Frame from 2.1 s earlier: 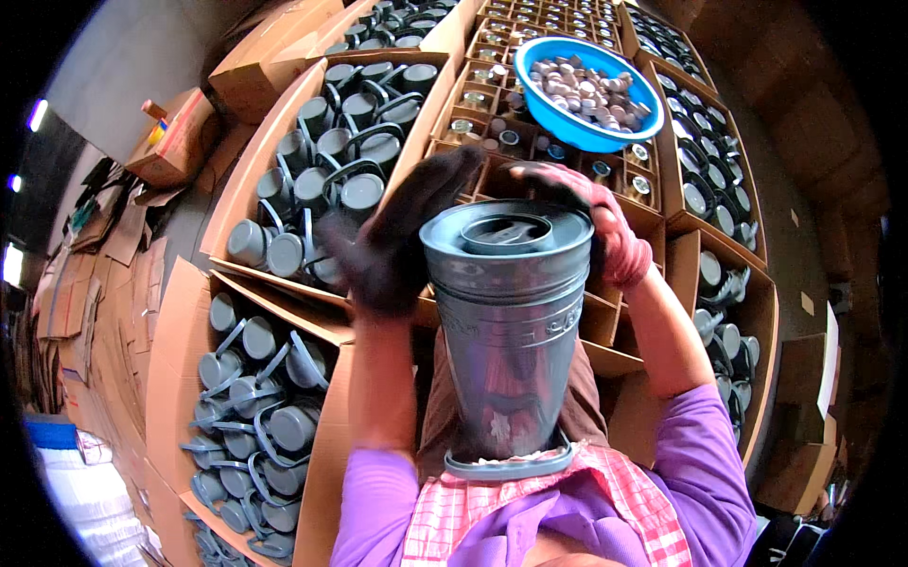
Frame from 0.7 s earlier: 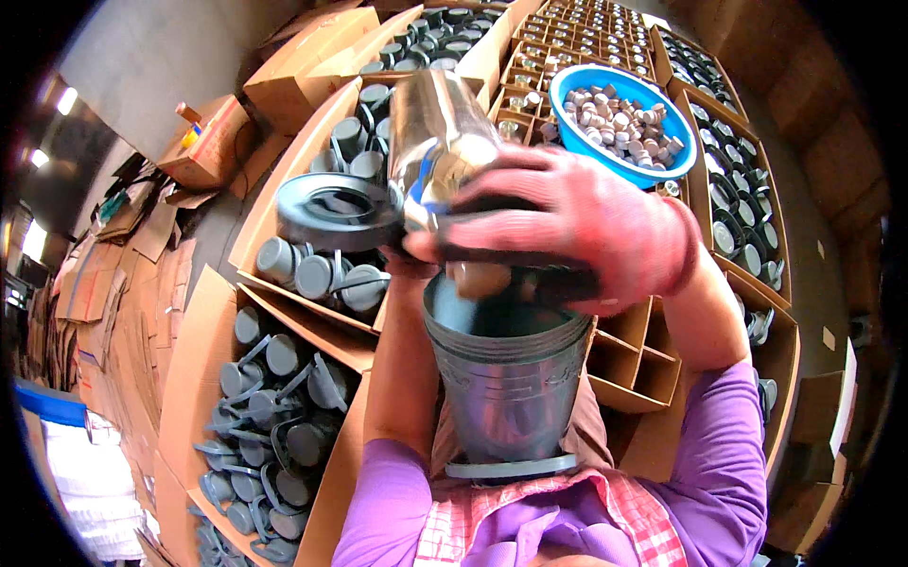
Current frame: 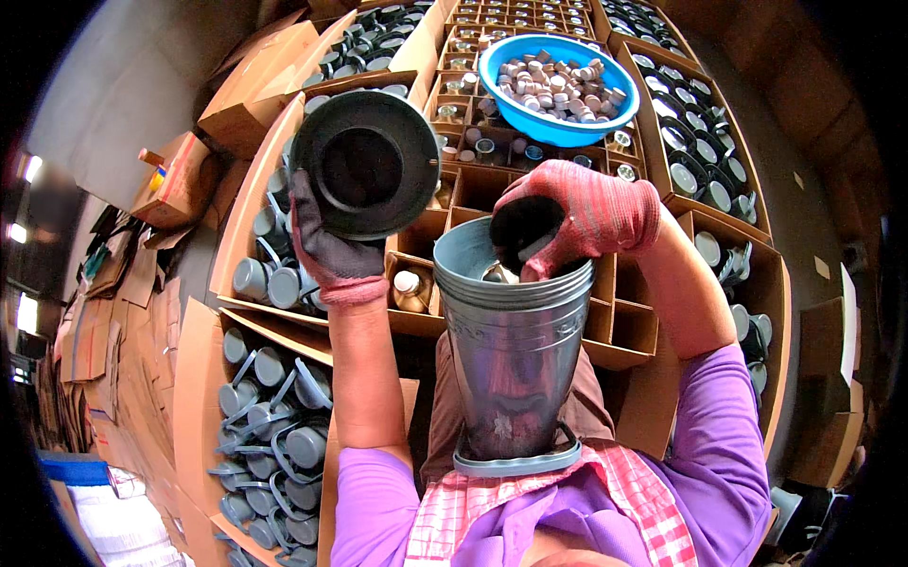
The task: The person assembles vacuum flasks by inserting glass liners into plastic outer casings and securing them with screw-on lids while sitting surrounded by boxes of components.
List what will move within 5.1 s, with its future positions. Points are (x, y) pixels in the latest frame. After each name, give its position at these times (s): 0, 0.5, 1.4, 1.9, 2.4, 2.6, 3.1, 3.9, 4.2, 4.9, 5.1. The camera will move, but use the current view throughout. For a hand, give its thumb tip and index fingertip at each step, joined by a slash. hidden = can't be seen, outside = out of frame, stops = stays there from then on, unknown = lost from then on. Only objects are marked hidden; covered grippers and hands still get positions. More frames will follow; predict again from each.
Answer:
grey-blue plastic flask casing: (514, 354) (516, 358) (499, 354) (504, 347) (519, 366) (514, 353) (516, 369) (464, 315) (427, 313) (771, 285) (768, 300)
round grey-blue screw-on lid: (365, 164) (537, 234) (511, 246) (537, 228) (568, 247) (541, 234) (550, 297) (525, 245) (445, 228) (825, 249) hidden
left hand: (300, 188)/(317, 158) (467, 286)/(482, 244) (500, 307)/(483, 233) (471, 207)/(499, 210) (580, 274)/(570, 230) (513, 252)/(524, 224) (457, 217)/(500, 227) (442, 307)/(480, 292) (407, 324)/(446, 305) (626, 282)/(636, 284) (610, 315)/(618, 301)
right hand: (531, 279)/(509, 224) (632, 219)/(563, 212) (545, 249)/(548, 232) (638, 229)/(555, 180) (624, 180)/(539, 161) (651, 222)/(553, 194) (613, 327)/(573, 293) (608, 418)/(651, 309) (580, 443)/(585, 415) (818, 410)/(820, 411) (816, 329)/(822, 327)

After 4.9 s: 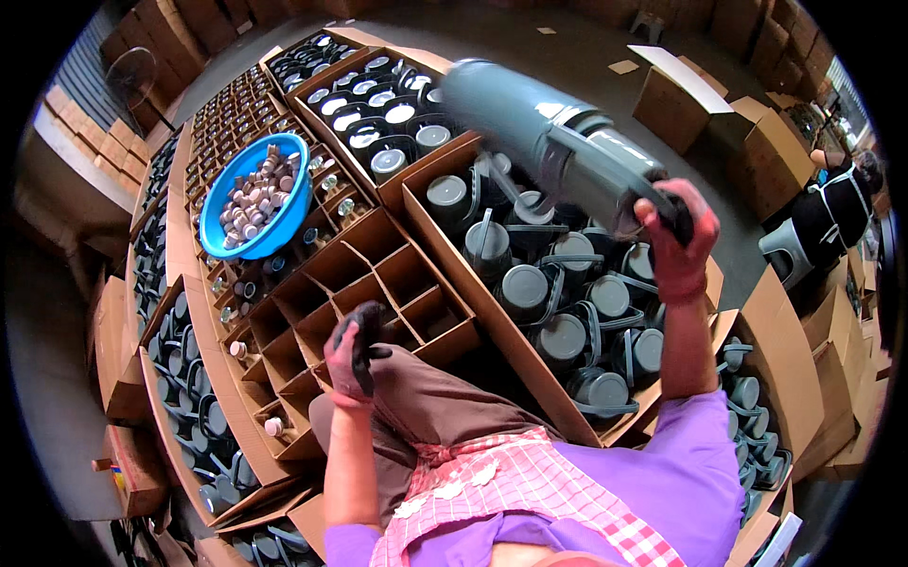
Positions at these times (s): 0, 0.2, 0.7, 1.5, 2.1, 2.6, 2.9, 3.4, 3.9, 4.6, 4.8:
grey-blue plastic flask casing: (546, 142) (561, 144) (530, 159) hidden hidden hidden hidden hidden hidden hidden hidden
grey-blue plastic flask casing: (492, 170) (492, 170) (492, 170) (447, 141) (384, 377) (319, 441) (301, 438) (342, 421) stops
round grey-blue screw-on lid: hidden hidden hidden (341, 140) (305, 303) (219, 423) (197, 438) (183, 440) (260, 487) (149, 384) (137, 368)
silvered glass liner: (279, 431) (279, 431) (279, 431) (279, 431) (279, 431) (279, 431) (279, 431) (279, 431) (215, 410) (175, 325) (167, 316)
left hand: (349, 317)/(370, 304) (377, 341)/(380, 322) (399, 360)/(389, 337) (375, 310)/(398, 295) (326, 403)/(319, 389) (180, 446)/(194, 381) (156, 464)/(157, 396) (171, 460)/(166, 449) (259, 483)/(261, 454) (151, 363)/(160, 331) (148, 356)/(157, 325)
right hand: (639, 206)/(653, 198) (588, 134)/(597, 123) (524, 166)/(510, 146) (541, 142)/(564, 110) (303, 369)/(264, 328) (220, 430)/(220, 407) (193, 423)/(179, 390) (251, 418)/(254, 405) (229, 399)/(193, 386) (136, 238)/(134, 235) (135, 241)/(135, 231)

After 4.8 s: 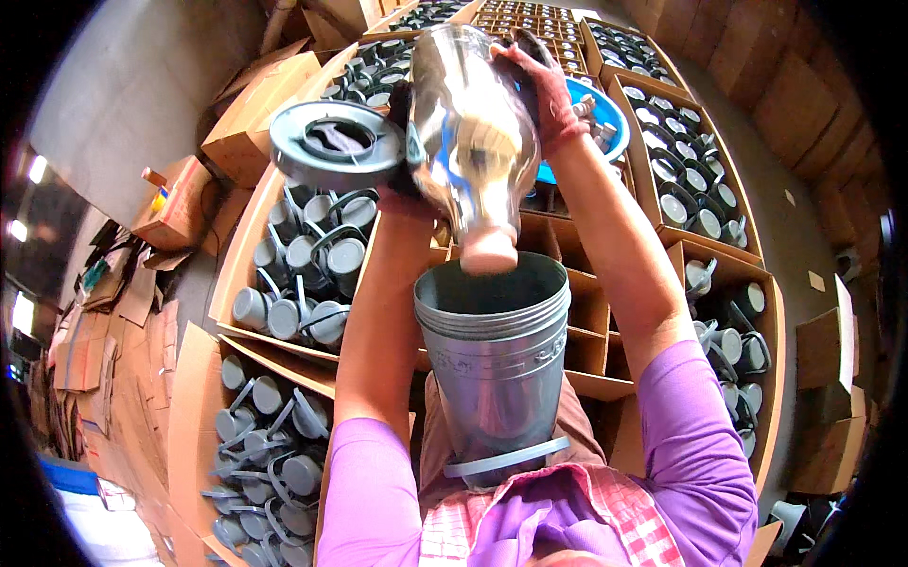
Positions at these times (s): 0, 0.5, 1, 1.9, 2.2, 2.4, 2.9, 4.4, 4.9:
grey-blue plastic flask casing: (497, 369) (497, 369) (497, 369) (504, 381) (511, 382) (499, 381) (506, 376) (527, 432) (477, 362)
round grey-blue screw-on lid: (338, 143) (307, 316) (451, 243) (520, 275) (520, 277) (502, 275) (506, 273) (546, 391) (451, 267)
silvered glass liner: (471, 142) (489, 272) (497, 298) hidden hidden hidden hidden hidden hidden
left hand: (371, 146)/(401, 129) (333, 268)/(390, 226) (422, 322)/(409, 261) (437, 319)/(469, 271) (427, 326)/(457, 293) (405, 278)/(446, 273) (458, 291)/(478, 260) (493, 295)/(542, 294) (420, 344)/(453, 335)
right hand: (507, 48)/(502, 38) (564, 260)/(471, 203) (579, 173)/(501, 174) (599, 259)/(557, 247) (602, 272)/(568, 255) (547, 305)/(556, 268) (615, 249)/(533, 204) (574, 389)/(517, 359) (598, 454)/(567, 378)

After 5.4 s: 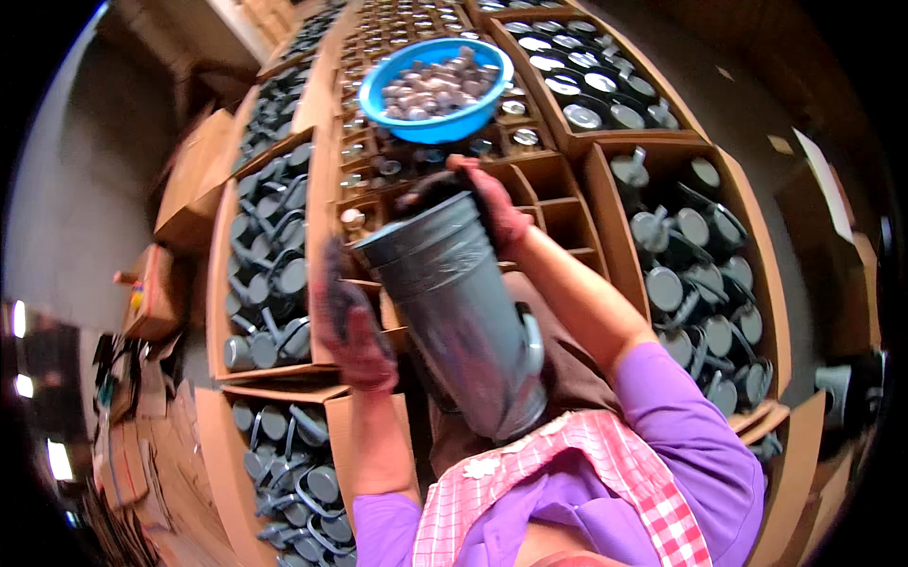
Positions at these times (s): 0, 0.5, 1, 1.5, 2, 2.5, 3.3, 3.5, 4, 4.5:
grey-blue plastic flask casing: (461, 315) (450, 310) (535, 224) (709, 224) (692, 175) (666, 180) (666, 180) (666, 180) (666, 180) hidden
round grey-blue screw-on lid: (416, 227) (399, 215) (493, 86) (667, 161) hidden hidden hidden hidden hidden hidden
grey-blue plastic flask casing: hidden (731, 234) (731, 234) hidden hidden hidden hidden (710, 195) (705, 192) (640, 170)
left hand: (347, 300)/(331, 250) (398, 323)/(408, 304) (462, 224)/(472, 210) (679, 212)/(666, 193) (661, 240)/(659, 225) (641, 279)/(640, 256) (632, 275)/(624, 258) (645, 267)/(640, 257) (627, 268)/(621, 260) (631, 251)/(623, 246)
right hand: (450, 149)/(420, 187) (532, 379)/(506, 315) (632, 371)/(638, 354) (783, 279)/(780, 278) (712, 137)/(718, 139) (697, 168)/(707, 150) (698, 196)/(706, 192) (722, 182)/(728, 188) (705, 199)/(715, 185) (650, 157)/(651, 137)

